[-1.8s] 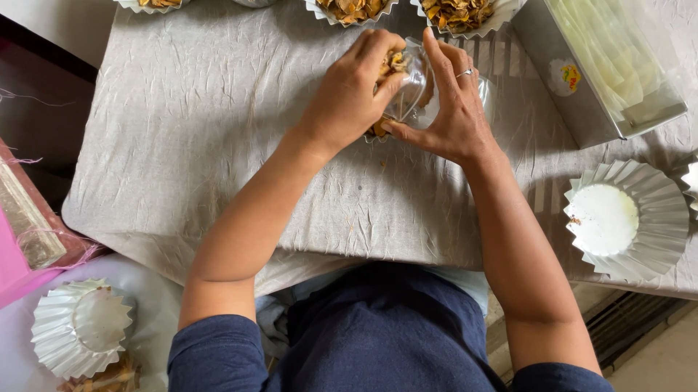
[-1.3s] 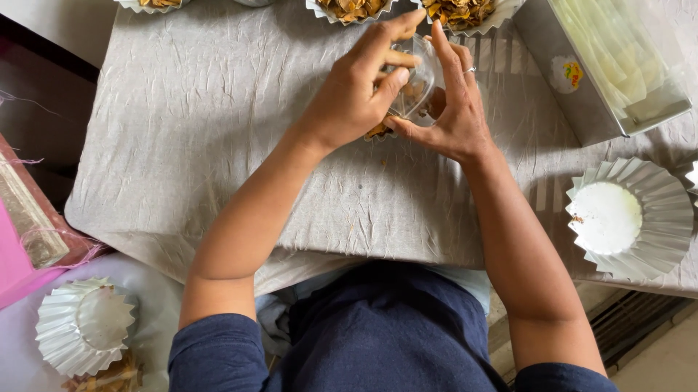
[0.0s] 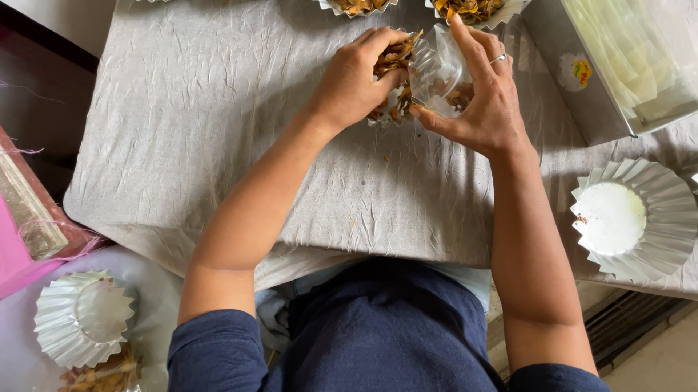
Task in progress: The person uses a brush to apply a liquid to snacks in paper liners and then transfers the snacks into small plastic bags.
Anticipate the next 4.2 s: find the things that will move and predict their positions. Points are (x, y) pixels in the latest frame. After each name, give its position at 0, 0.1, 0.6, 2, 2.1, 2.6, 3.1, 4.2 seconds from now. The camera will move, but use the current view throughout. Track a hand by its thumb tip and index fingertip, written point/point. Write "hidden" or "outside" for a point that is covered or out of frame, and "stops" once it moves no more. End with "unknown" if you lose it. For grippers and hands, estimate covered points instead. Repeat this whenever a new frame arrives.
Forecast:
clear plastic zip bag: (445, 76) (446, 74) (446, 76) (436, 78) (436, 77) (437, 73) (443, 72) (455, 62)
left hand: (408, 73)/(409, 39) (407, 68)/(408, 35) (411, 72)/(417, 39) (401, 63)/(427, 37) (394, 69)/(425, 42) (410, 51)/(414, 33) (398, 40)/(409, 36) (370, 121)/(393, 106)
right hand: (413, 110)/(453, 22) (415, 108)/(457, 20) (413, 108)/(453, 20) (394, 105)/(444, 24) (394, 104)/(446, 23) (394, 105)/(451, 21) (395, 100)/(460, 17) (415, 89)/(475, 6)

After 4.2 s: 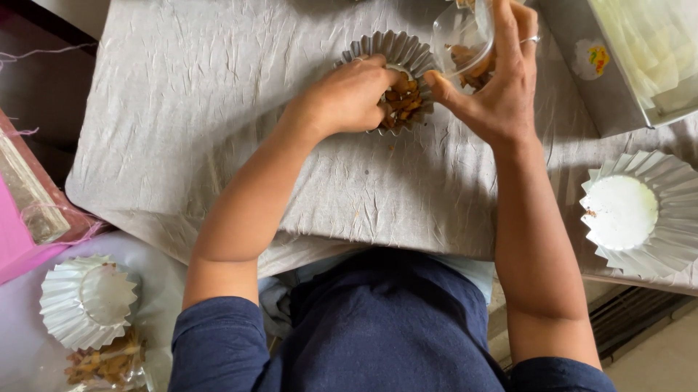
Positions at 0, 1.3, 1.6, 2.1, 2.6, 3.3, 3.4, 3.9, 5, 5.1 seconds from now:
clear plastic zip bag: (467, 49) (450, 76) (449, 74) (449, 72) stops
left hand: (375, 110)/(400, 95) (366, 100)/(377, 102) (400, 55)/(409, 41) (432, 64)/(438, 65) (417, 58)/(429, 47) (395, 114)/(395, 91) (393, 121)/(392, 100) (384, 84)/(389, 83) (424, 59)/(440, 32) (429, 54)/(441, 35)
right hand: (424, 77)/outside (418, 110)/(458, 15) (416, 110)/(459, 13) (408, 103)/(459, 4) (406, 108)/(464, 2) (409, 103)/(460, 7) (409, 103)/(458, 7) (410, 101)/(462, 2) (406, 99)/(461, 3) (405, 100)/(463, 2)

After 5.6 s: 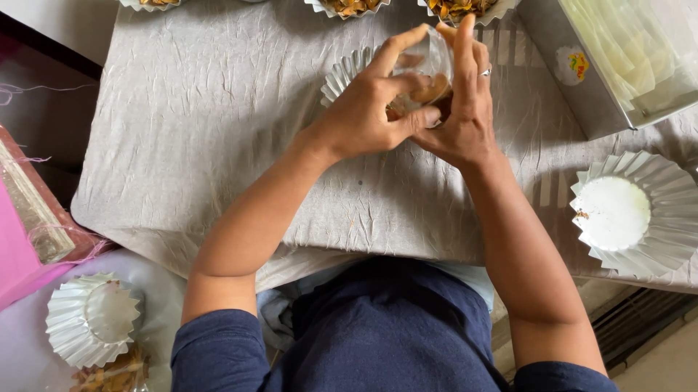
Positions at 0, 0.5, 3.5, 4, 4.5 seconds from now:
clear plastic zip bag: (431, 71) (541, 48) (452, 94) (445, 68) (438, 84)
left hand: (438, 115)/(439, 93) (402, 80)/(394, 1) (434, 84)/(422, 93) (430, 80)/(434, 63) (390, 63)/(404, 60)
right hand: (393, 103)/(459, 27) (482, 77)/outside unknown

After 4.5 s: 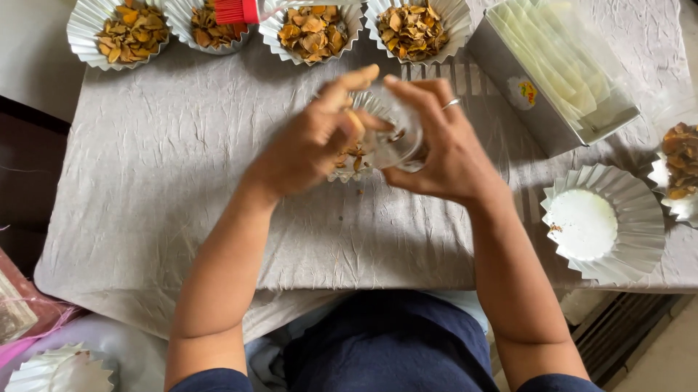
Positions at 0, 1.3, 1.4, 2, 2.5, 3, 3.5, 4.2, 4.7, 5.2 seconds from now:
clear plastic zip bag: (398, 133) (404, 120) (410, 120) (398, 127) (427, 106) (411, 120) (407, 121) (411, 123) (398, 127) (417, 114)
left hand: (348, 126)/(365, 114) (355, 160)/(358, 155) (352, 138)/(358, 136) (376, 119)/(396, 106) (333, 119)/(355, 115) (324, 163)/(340, 155) (361, 165)/(359, 142) (345, 139)/(351, 144) (382, 123)/(386, 97) (350, 156)/(358, 158)
right hand: (383, 163)/(398, 81) (393, 158)/(396, 71) (393, 159)/(403, 72) (379, 161)/(392, 74) (402, 142)/(433, 49) (389, 154)/(407, 64) (387, 155)/(405, 68) (390, 157)/(406, 72) (380, 166)/(393, 75) (395, 147)/(423, 58)

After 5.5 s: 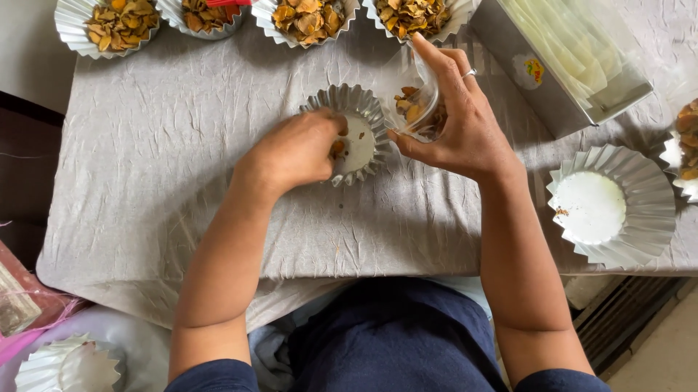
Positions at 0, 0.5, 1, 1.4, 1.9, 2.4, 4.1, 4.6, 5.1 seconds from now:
clear plastic zip bag: (414, 98) (388, 110) (403, 104) (398, 110) (406, 114) (400, 140) hidden (596, 174) (596, 174)
small fluted metal tin: (345, 135) (345, 135) (345, 135) (345, 135) (345, 135) (345, 135) (345, 135) (350, 134) (357, 102)
left hand: (312, 162)/(331, 155) (352, 147)/(358, 132) (339, 114)/(348, 111) (374, 101)/(378, 72) (387, 133)/(391, 116) (389, 156)/(376, 150) (345, 84)/(320, 109) (338, 113)/(323, 87) (318, 97)/(319, 88)
right hand: (393, 136)/(416, 38) (383, 148)/(390, 55) (382, 142)/(402, 45) (379, 147)/(397, 50) (381, 152)/(431, 38) (426, 99)/(406, 91) unknown

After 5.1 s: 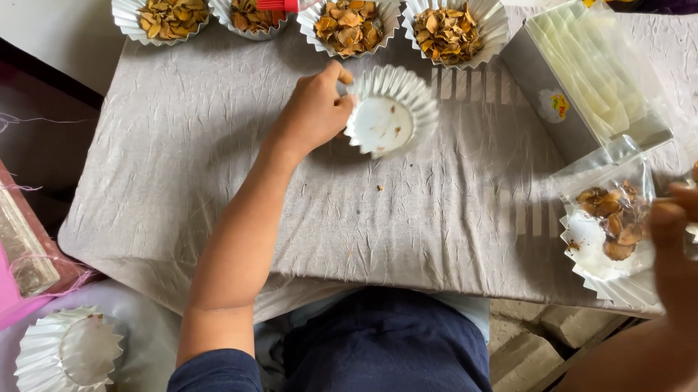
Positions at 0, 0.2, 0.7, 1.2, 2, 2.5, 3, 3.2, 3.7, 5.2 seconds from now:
small fluted metal tin: (389, 111) (418, 100) (424, 101) stops
fluted metal tin of dried slices: (161, 15) (161, 15) (161, 15) (150, 34) (309, 100) (319, 101) stops
red silicone brush with clear handle: (302, 3) (302, 3) (302, 3) (302, 3) (302, 3) (302, 3) outside outside (200, 17) (290, 38)
left hand: (350, 103)/(352, 94) (372, 112)/(376, 91) (295, 64)/(301, 70) (153, 91)/(156, 77) (340, 142)/(343, 135) (327, 124)/(333, 113) (297, 1)/(312, 7) outside/(303, 9) (254, 33)/(232, 18) (316, 77)/(310, 58)
right hand: (662, 206)/(670, 189) (537, 215)/(550, 198) (411, 156)/(417, 140) (413, 150)/(419, 131) (407, 160)/(411, 139) (409, 159)/(412, 136) (409, 160)/(415, 136) (410, 158)/(416, 135) (351, 127)/(350, 119) (437, 116)/(422, 114)

